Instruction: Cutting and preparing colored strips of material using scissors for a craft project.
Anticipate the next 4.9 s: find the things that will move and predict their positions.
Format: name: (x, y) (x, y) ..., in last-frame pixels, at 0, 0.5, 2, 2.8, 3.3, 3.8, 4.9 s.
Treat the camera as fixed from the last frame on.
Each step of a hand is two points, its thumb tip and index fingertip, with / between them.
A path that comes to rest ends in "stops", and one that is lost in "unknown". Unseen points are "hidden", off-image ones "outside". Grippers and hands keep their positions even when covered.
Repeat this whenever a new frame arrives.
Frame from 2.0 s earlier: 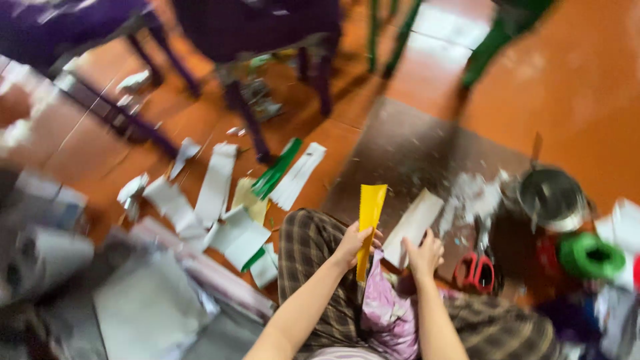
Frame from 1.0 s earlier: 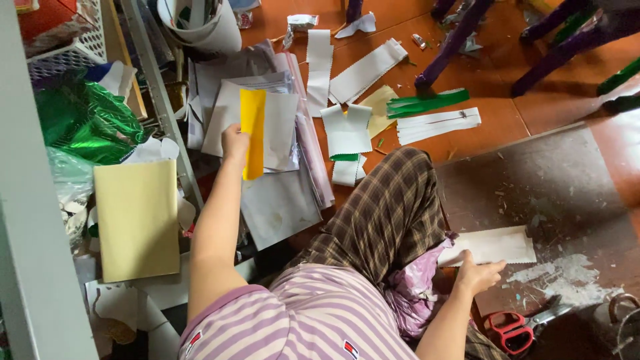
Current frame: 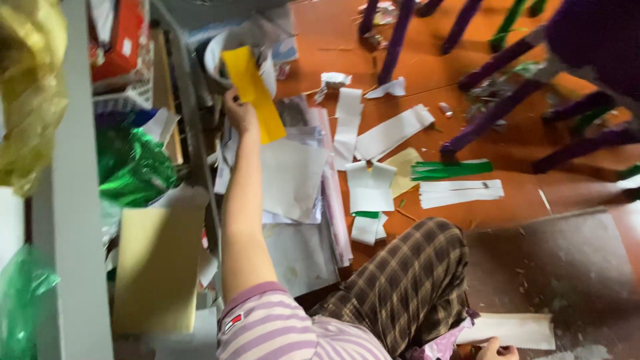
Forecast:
yellow paper strip: (254, 94) (216, 175) hidden hidden hidden hidden hidden
white-backed yellow strips with zigzag edge: (506, 330) (510, 331) (493, 332) (528, 326) (499, 308) (488, 337) outside
left hand: (244, 100)/(238, 86) (190, 175)/(200, 152) (482, 327)/(479, 309) (502, 332)/(516, 331) (532, 285)/(549, 316) (523, 319)/(531, 325) (476, 328)/(468, 334)
right hand: (498, 331)/(511, 340) (504, 341)/(515, 347) (481, 341)/(504, 342) (511, 346)/(507, 341) (489, 337)/(483, 321) outside outside

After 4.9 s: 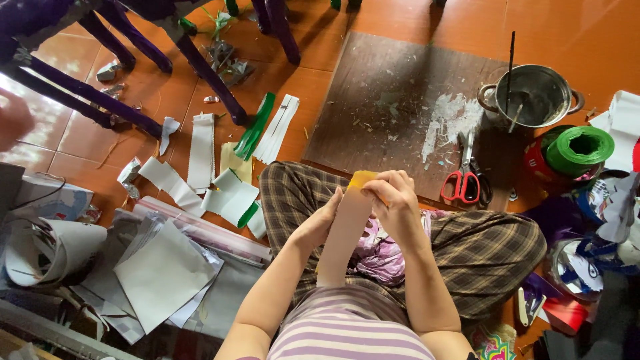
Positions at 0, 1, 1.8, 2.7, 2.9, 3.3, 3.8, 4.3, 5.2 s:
left hand: (337, 191)/(353, 196) (348, 196)/(360, 198) (341, 192)/(358, 191) (346, 190)/(360, 189) (353, 195)/(364, 191) (353, 196)/(365, 188) (353, 196)/(366, 188) (356, 197)/(368, 187) (364, 207)/(374, 196)
right hand: (361, 189)/(363, 189) (380, 181)/(381, 161) (368, 186)/(368, 188) (364, 187)/(361, 183) (366, 185)/(363, 184) (366, 184)/(362, 183) (368, 188)/(362, 187) stops

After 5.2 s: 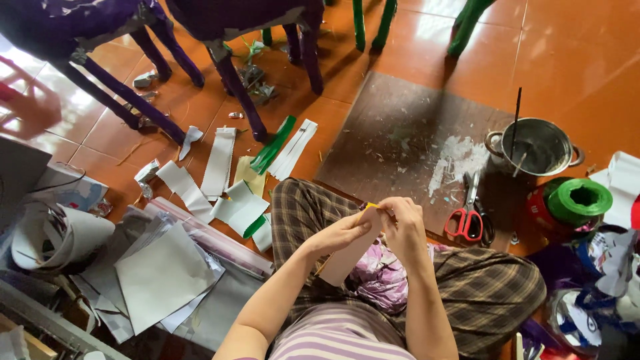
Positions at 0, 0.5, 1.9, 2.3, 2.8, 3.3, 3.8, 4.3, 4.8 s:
white-backed yellow strips with zigzag edge: (352, 246) (352, 250) (391, 203) (384, 203) (385, 203) (374, 209) (373, 215) (354, 250) (364, 231)
left hand: (371, 229)/(381, 220) (370, 239)/(377, 233) (329, 209)/(341, 180) (329, 214)/(338, 190) (333, 213)/(341, 191) (321, 215)/(329, 206) (306, 235)/(313, 235) (369, 254)/(376, 250) (378, 229)/(377, 225)
right hand: (378, 211)/(376, 211) (381, 215)/(380, 213) (444, 199)/(441, 206) (439, 198)/(435, 202) (438, 197)/(435, 206) (421, 211)/(415, 203) (424, 212)/(419, 207) (400, 231)/(387, 223) (370, 215)/(369, 202)

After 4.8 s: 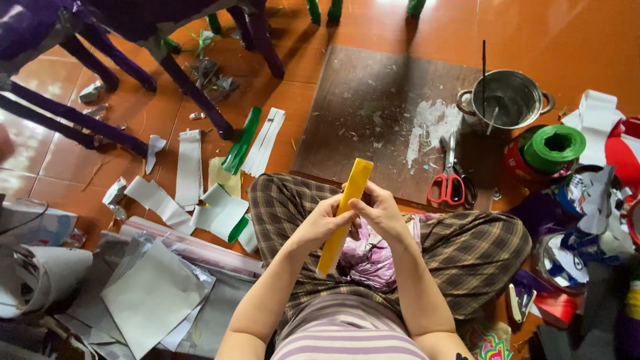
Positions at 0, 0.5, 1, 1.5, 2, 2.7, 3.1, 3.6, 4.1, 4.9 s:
white-backed yellow strips with zigzag edge: (344, 217) (351, 222) (351, 226) (353, 224) (368, 197) (379, 177) (396, 174) (378, 166) (330, 159) (329, 158)
red-handled scissors: (449, 174) (449, 174) (449, 174) (449, 174) (449, 174) (449, 174) (449, 174) (449, 174) (450, 161) (489, 176)
black-handled scissors: (460, 173) (460, 173) (460, 173) (460, 173) (460, 173) (460, 173) (460, 173) (460, 173) (460, 173) (454, 161)
left hand: (358, 213)/(357, 208) (351, 204)/(363, 204) (355, 207)/(363, 215) (357, 203)/(365, 211) (360, 202)/(365, 212) (355, 192)/(363, 203) (358, 209)/(361, 217) (341, 152)/(340, 153) (313, 124)/(315, 123) (313, 124)/(315, 124)
right hand: (348, 201)/(345, 187) (351, 196)/(352, 196) (358, 187)/(360, 193) (403, 172)/(398, 168) (369, 181)/(369, 186) (354, 187)/(352, 192) (372, 175)/(372, 179) (419, 176)/(420, 174) (426, 192)/(440, 177) (447, 189)/(458, 163)

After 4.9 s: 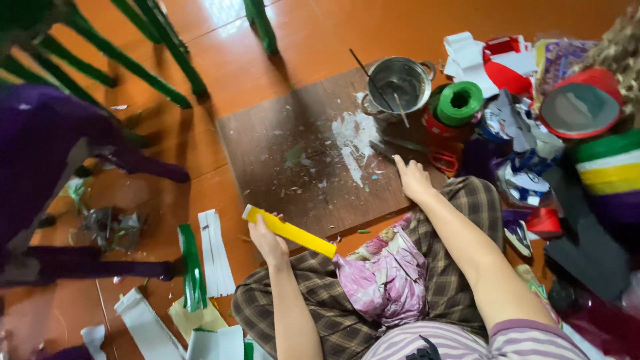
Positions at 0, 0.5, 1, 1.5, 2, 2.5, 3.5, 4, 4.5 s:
white-backed yellow strips with zigzag edge: (290, 231) (267, 229) (262, 238) (263, 238) (268, 237) (277, 234) (268, 224) (263, 221) (263, 214)
black-handled scissors: (397, 162) (328, 219) (291, 243) (286, 245) (280, 242) (283, 238) (283, 232) (285, 241) (283, 241)
left hand: (254, 212)/(255, 209) (237, 208)/(247, 207) (235, 210)/(252, 219) (238, 210)/(253, 219) (244, 210)/(256, 220) (249, 210)/(264, 210) (252, 212)/(269, 221) (246, 213)/(265, 221) (251, 214)/(270, 218)
right hand: (404, 184)/(397, 157) (330, 217)/(333, 223) (301, 268)/(296, 242) (297, 269)/(294, 241) (286, 266)/(287, 233) (285, 259)/(284, 232) (289, 261)/(287, 231) (290, 266)/(291, 237) (286, 270)/(288, 230)

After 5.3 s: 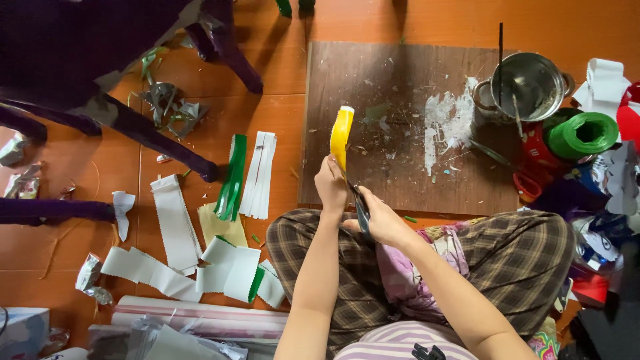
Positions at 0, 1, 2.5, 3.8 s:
white-backed yellow strips with zigzag edge: (340, 152) (344, 153) (346, 165) (284, 168)
black-handled scissors: (356, 196) (358, 198) (361, 203) (489, 166)
left hand: (331, 156)/(344, 167) (330, 156)/(346, 165) (336, 156)/(348, 172) (280, 181)/(275, 181)
right hand: (342, 228)/(357, 189) (346, 221)/(355, 196) (346, 227)/(360, 194) (500, 185)/(501, 164)

